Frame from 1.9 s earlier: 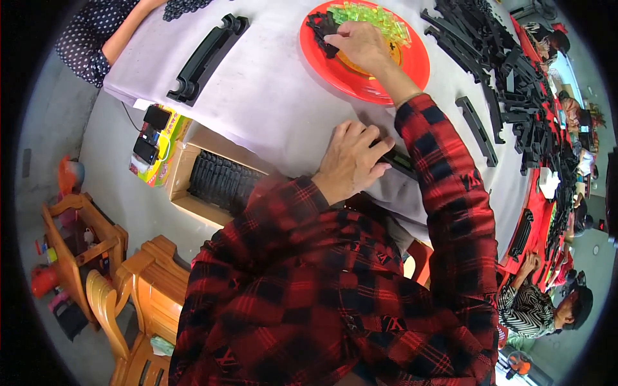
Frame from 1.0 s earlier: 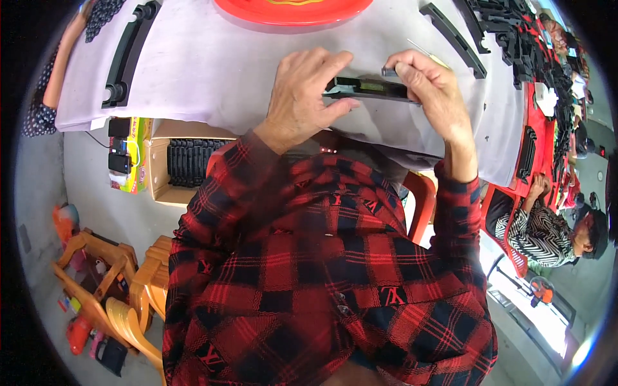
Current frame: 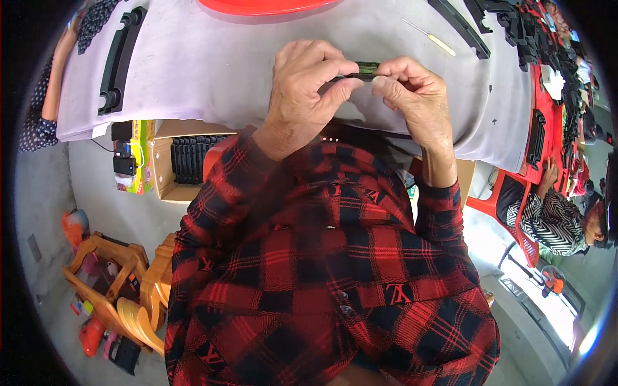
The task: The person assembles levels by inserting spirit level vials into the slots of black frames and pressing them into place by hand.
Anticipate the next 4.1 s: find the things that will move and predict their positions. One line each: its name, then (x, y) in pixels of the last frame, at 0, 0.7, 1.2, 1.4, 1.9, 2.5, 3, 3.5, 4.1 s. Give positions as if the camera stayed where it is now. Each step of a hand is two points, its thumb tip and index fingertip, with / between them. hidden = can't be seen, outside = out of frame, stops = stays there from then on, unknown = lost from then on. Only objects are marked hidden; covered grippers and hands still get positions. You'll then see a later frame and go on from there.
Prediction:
small black plastic clip: (367, 77) (381, 79) hidden hidden hidden hidden hidden hidden hidden
left hand: (355, 86)/(355, 73) (348, 92)/(359, 64) (341, 84)/(349, 59) (342, 84)/(348, 60) (342, 87)/(340, 73) (343, 90)/(353, 74) (339, 89)/(348, 76) (343, 90)/(346, 75) (342, 88)/(364, 73)
right hand: (375, 81)/(372, 75) (391, 78)/(386, 77) (387, 67)/(386, 67) (388, 67)/(387, 67) (388, 66)/(392, 65) (389, 68)/(392, 61) (385, 68)/(386, 59) (383, 68)/(382, 58) (384, 68)/(381, 56)

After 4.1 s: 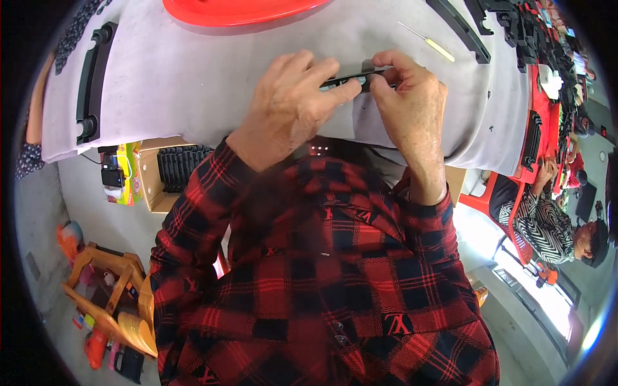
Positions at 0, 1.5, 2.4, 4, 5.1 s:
black plastic level frame with green vial: (351, 80) (360, 81) (359, 80) (368, 78) (357, 78)
small screwdriver with yellow-green handle: (433, 43) (433, 43) (433, 43) (455, 63) (407, 65)
right hand: (377, 77)/(373, 63) (380, 75)/(380, 70) (376, 77)/(377, 72) (479, 27)/(469, 43) (439, 18)/(408, 57)

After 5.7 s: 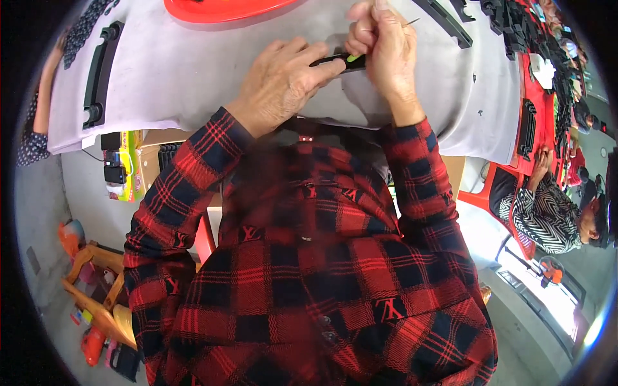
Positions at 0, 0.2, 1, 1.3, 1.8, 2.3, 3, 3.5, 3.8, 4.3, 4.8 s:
small screwdriver with yellow-green handle: (375, 44) (396, 46) (380, 42) (381, 43) (381, 43) stops
right hand: (384, 0)/(355, 20) (410, 0)/(388, 2) (426, 3)/(395, 36) (432, 9)/(399, 41) unknown

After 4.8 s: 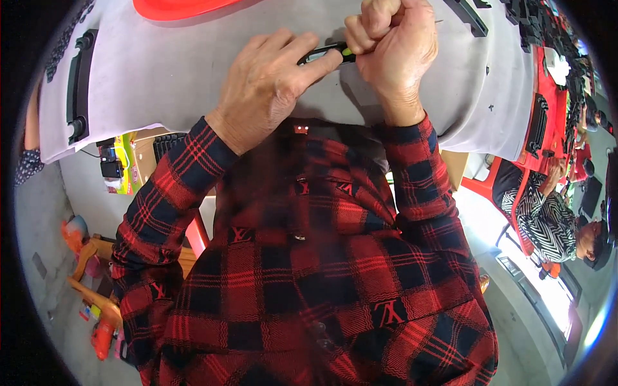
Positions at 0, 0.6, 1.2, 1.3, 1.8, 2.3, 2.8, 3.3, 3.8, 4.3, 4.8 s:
black plastic level frame with green vial: (337, 51) (341, 52) (341, 51) (341, 52) (342, 51) (343, 52) (340, 55) (310, 61) (316, 59) stops
small screwdriver with yellow-green handle: (381, 40) (384, 40) (385, 41) (385, 40) (384, 40) (385, 40) (386, 39) (351, 40) (349, 38) (347, 38) hidden
left hand: (305, 75)/(333, 55) (302, 74)/(335, 56) (301, 74)/(337, 55) (302, 73)/(336, 55) (305, 74)/(336, 53) (300, 74)/(335, 55) (303, 77)/(327, 55) (291, 78)/(293, 49) (297, 78)/(305, 61) stops
right hand: outside/(390, 32) outside/(396, 29) outside/(397, 31) outside/(399, 32) outside/(396, 30) outside/(395, 32) outside/(404, 32) outside/(360, 27) outside/(349, 25) outside/(341, 30) outside/(339, 27)

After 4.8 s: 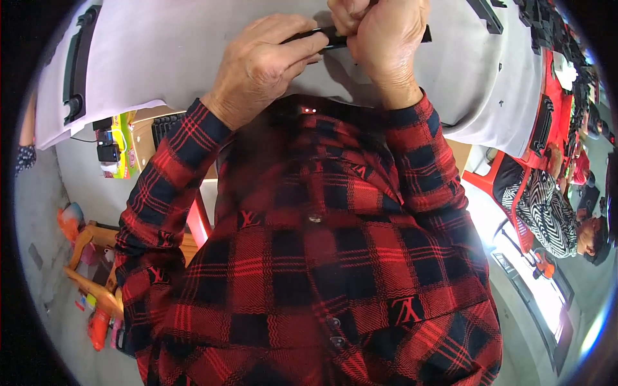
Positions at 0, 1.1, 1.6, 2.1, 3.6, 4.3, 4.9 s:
black plastic level frame with green vial: (334, 38) (334, 38) (333, 35) (335, 36) (363, 32) stops
small screwdriver with yellow-green handle: hidden hidden (369, 19) hidden (415, 25) (411, 24) (409, 26)
left hand: (312, 58)/(322, 42) (311, 55)/(323, 37) (309, 52)/(323, 33) (307, 53)/(325, 33) (331, 52)/(352, 33) (328, 51)/(358, 38) (325, 52)/(358, 37)
right hand: outside/(369, 7) outside/(361, 7) outside/(374, 0) outside/(356, 19) outside/(441, 19) outside/(435, 16) outside/(432, 17)

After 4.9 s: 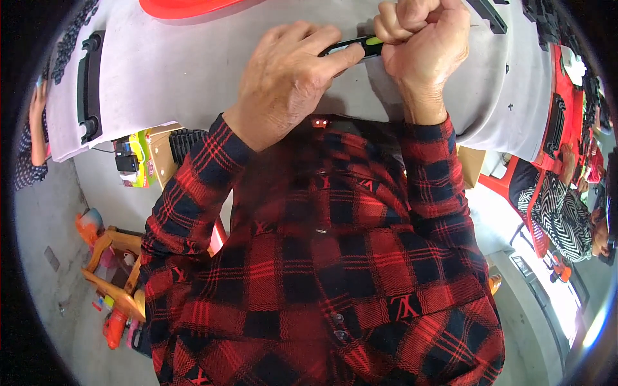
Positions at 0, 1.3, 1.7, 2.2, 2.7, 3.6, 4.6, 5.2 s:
small screwdriver with yellow-green handle: (404, 35) (399, 36) (400, 34) (402, 35) (400, 33) (390, 28) (454, 35) hidden
right hand: outside/(426, 23) outside/(420, 23) outside/(406, 24) outside/(418, 23) outside/(406, 18) outside/(377, 23) outside (378, 31)/(382, 20)

